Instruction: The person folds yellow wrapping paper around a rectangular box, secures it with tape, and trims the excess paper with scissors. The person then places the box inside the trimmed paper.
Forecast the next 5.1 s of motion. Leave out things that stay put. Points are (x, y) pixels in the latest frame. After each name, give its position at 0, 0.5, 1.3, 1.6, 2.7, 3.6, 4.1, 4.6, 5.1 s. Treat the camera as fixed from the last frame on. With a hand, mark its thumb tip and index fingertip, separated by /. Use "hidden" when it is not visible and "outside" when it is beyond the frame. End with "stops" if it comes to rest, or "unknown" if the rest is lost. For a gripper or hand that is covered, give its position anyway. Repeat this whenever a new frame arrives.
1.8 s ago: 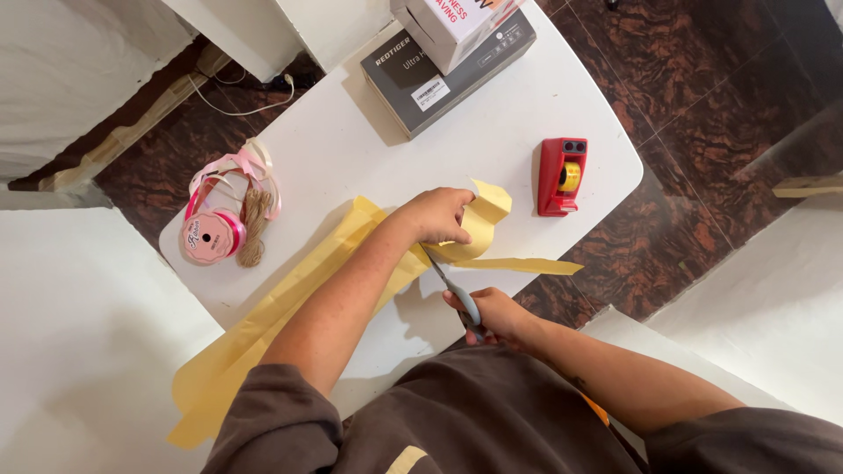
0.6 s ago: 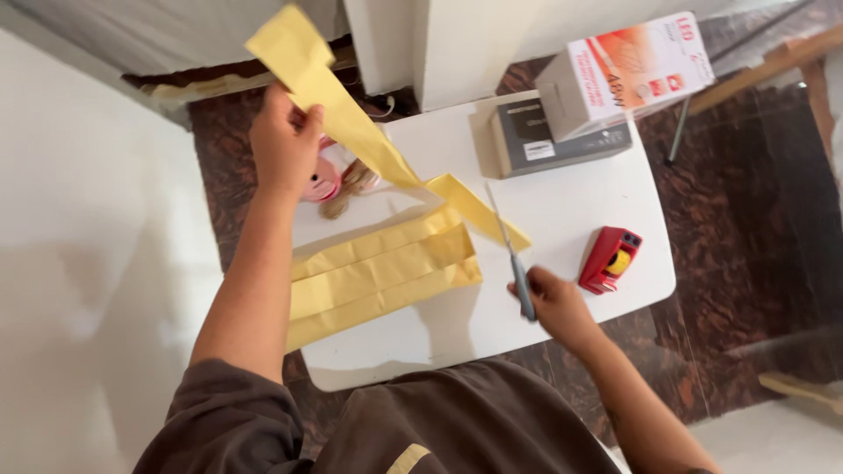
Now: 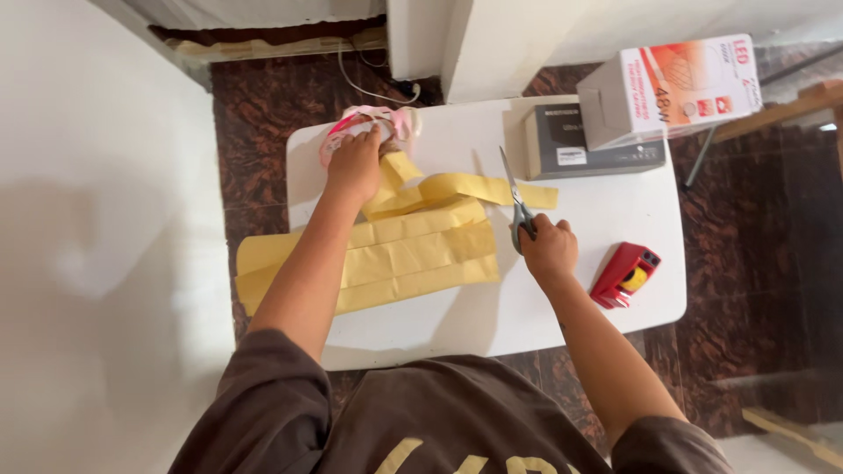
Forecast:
gray-handled scissors: (518, 201) (525, 221) (514, 230) (514, 230) (504, 223) (520, 229) (526, 235) (529, 341) (507, 337)
large folded yellow wrapping paper: (371, 259) (381, 263) (414, 285) (421, 271) (383, 287) (384, 290) (380, 279) (367, 282) (369, 276)
left hand: (373, 157)/(378, 125) (348, 229)/(340, 208) (395, 277)/(396, 230) (400, 279)/(400, 217) (426, 314)/(399, 253) (435, 324)/(426, 251) (472, 302)/(478, 308) (452, 277)/(457, 287) (462, 276)/(460, 290)
right hand: (518, 229)/(533, 232) (534, 243)/(542, 240) (454, 301)/(456, 285) (459, 277)/(472, 251) (506, 246)/(505, 234) (526, 255)/(539, 241) (534, 263)/(544, 261) (531, 372)/(533, 378) (515, 348)/(516, 379)

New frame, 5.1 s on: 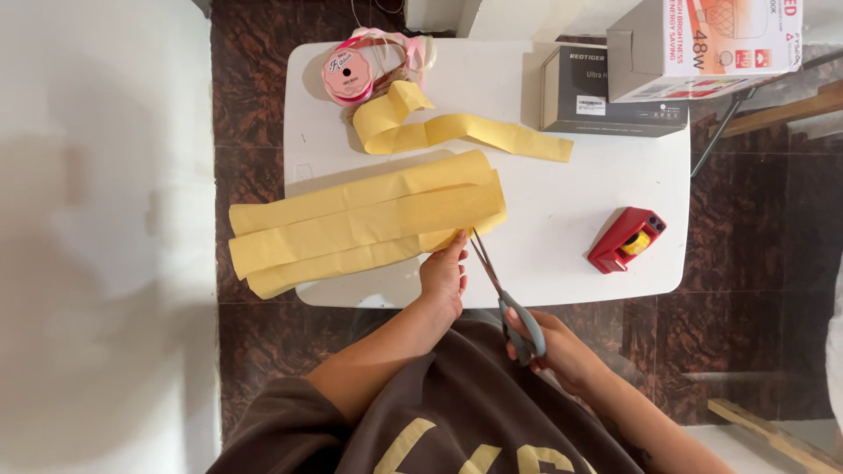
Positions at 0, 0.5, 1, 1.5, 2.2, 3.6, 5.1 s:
gray-handled scissors: (503, 296) (501, 285) (502, 286) (507, 286) (506, 294) (483, 270) (476, 251)
large folded yellow wrapping paper: (367, 224) (365, 226) (366, 225) (366, 222) (371, 221) (376, 213) (377, 204)
left hand: (463, 233)/(459, 248) (465, 235)/(462, 249) (465, 238)/(462, 251) (463, 237)/(465, 249) (465, 239)/(465, 250) (461, 240)/(459, 229) (459, 235)/(460, 230)
right hand: (512, 307)/(508, 338) (506, 284)/(506, 323) (501, 286)/(511, 325) (512, 284)/(516, 327) (509, 305)/(504, 331) (479, 285)/(483, 295) (472, 263)/(478, 279)

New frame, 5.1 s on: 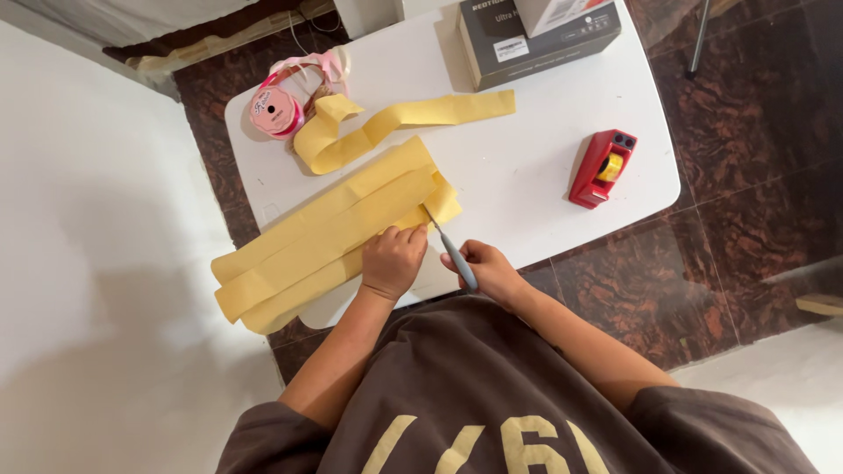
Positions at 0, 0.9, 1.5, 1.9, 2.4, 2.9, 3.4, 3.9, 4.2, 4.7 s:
gray-handled scissors: (447, 242) (442, 233) (448, 234) (484, 262) (465, 273) (451, 256) (454, 257) (450, 256) (445, 248) (441, 242)
large folded yellow wrapping paper: (335, 236) (339, 235) (334, 237) (326, 245) (331, 251) stops
left hand: (422, 235)/(421, 229) (424, 233)/(423, 227) (429, 240)/(423, 241) (407, 230)/(387, 193) (414, 231)/(406, 197) (411, 230)/(411, 200) (409, 226)/(405, 198) stops
right hand: (444, 256)/(458, 268) (437, 242)/(448, 259) (444, 241)/(452, 261) (492, 282)/(493, 298) (471, 288)/(473, 307) (455, 271)/(456, 289) (456, 276)/(462, 293) (459, 265)/(462, 291) (455, 252)/(459, 285) (451, 248)/(454, 280)

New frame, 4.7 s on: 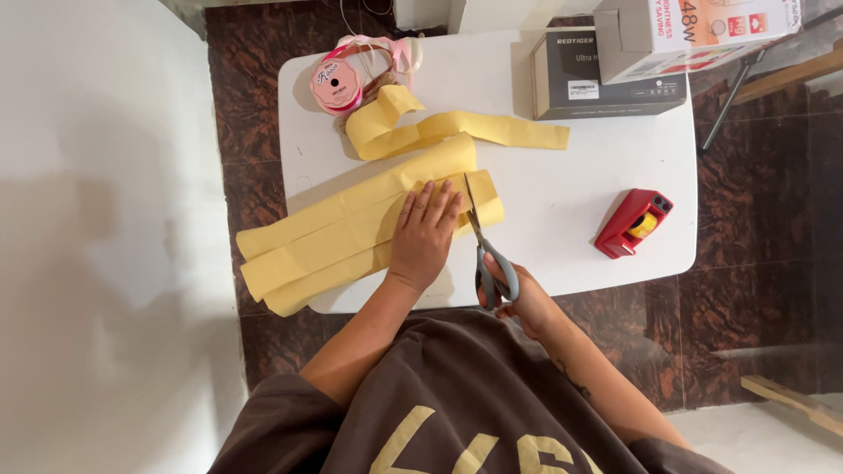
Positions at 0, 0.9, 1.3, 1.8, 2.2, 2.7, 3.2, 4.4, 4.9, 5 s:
gray-handled scissors: (482, 244) (486, 234) (481, 227) (474, 231) (472, 219) (472, 221) (472, 220) (466, 199) (461, 192) (458, 188)
left hand: (453, 219)/(457, 191) (440, 206)/(443, 170) (435, 204)/(436, 166) (434, 199)/(438, 163) (439, 212)/(440, 167) (435, 212)/(413, 161) (427, 208)/(424, 166) (423, 207)/(424, 168) (428, 211)/(426, 171) (429, 213)/(428, 172)
right hand: (491, 252)/(484, 283) (498, 239)/(493, 278) (488, 235)/(487, 271) (485, 236)/(481, 282) (479, 225)/(479, 263) (479, 233)/(478, 259) (475, 235)/(480, 260) (472, 207)/(477, 237) (467, 199)/(477, 232) (464, 190)/(473, 226)

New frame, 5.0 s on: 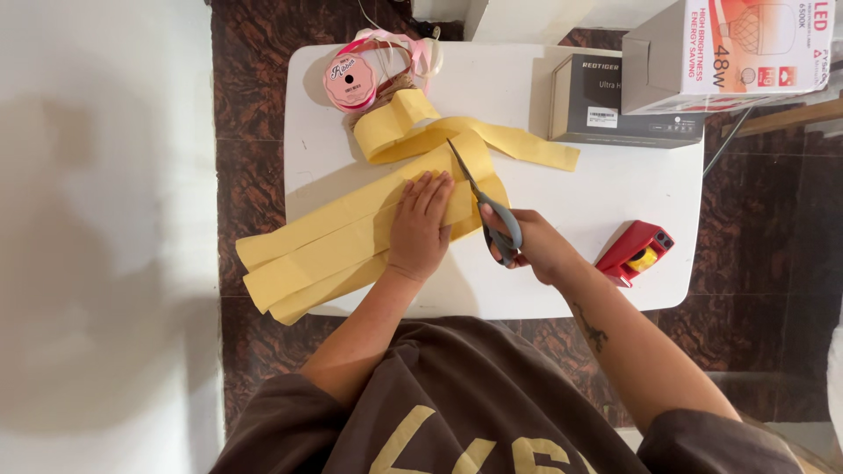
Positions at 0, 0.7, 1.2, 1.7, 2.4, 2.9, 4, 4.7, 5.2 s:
gray-handled scissors: (481, 199) (520, 218) (521, 235) (522, 256) (516, 304) (507, 291) (498, 282) (478, 289) (474, 289)
large folded yellow wrapping paper: (370, 228) (373, 230) (382, 222) (375, 223) (367, 219) (369, 217) (386, 206) stops
left hand: (445, 218)/(450, 178) (434, 205)/(437, 174) (473, 236)/(465, 184) (456, 245)/(459, 200) (458, 248)/(466, 233) (464, 251)/(462, 247) (476, 249)/(474, 245) (475, 250)/(472, 244) (472, 248)/(469, 240)
right hand: (487, 202)/(490, 239) (522, 227)/(529, 254) (518, 246)/(522, 271) (519, 273)/(518, 288) (521, 316)/(517, 335) (507, 287)/(527, 338) (484, 277)/(512, 321) (467, 287)/(477, 329) (465, 288)/(470, 324)

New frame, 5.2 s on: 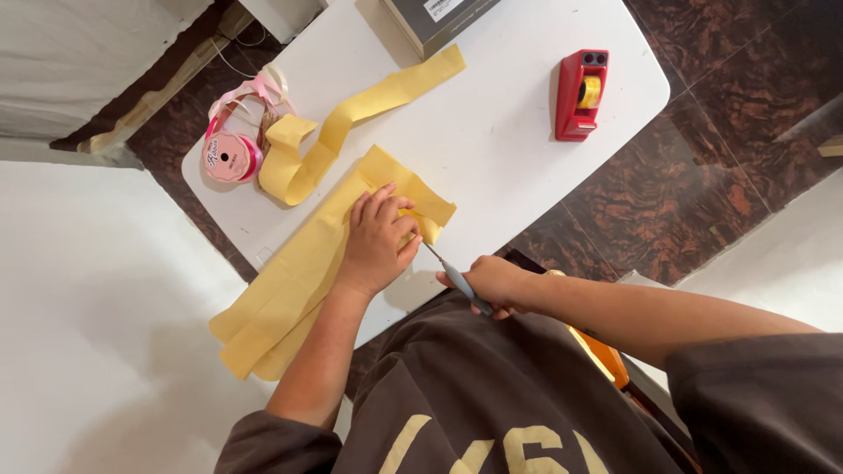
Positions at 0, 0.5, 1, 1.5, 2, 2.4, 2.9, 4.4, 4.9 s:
gray-handled scissors: (448, 269) (455, 270) (465, 274) (469, 283) (472, 283) (446, 275) (457, 267) (432, 245) (427, 235)
large folded yellow wrapping paper: (323, 263) (327, 264) (339, 262) (333, 255) (323, 262) (316, 256) (319, 253) (302, 259) (302, 258)
left hand: (418, 237)/(411, 234) (420, 237)/(413, 234) (431, 242)/(424, 225) (405, 245)/(406, 254) (398, 247)/(402, 253) (403, 251)/(406, 252) (393, 245)/(398, 250) (392, 251)/(397, 254) (394, 254)/(395, 255)
right hand: (438, 275)/(468, 299) (446, 283)/(476, 297) (461, 290)/(488, 297) (471, 296)/(481, 311) (484, 296)/(499, 322) (448, 285)/(451, 307) (479, 267)/(483, 306) (431, 260)/(455, 268) (426, 254)/(448, 253)

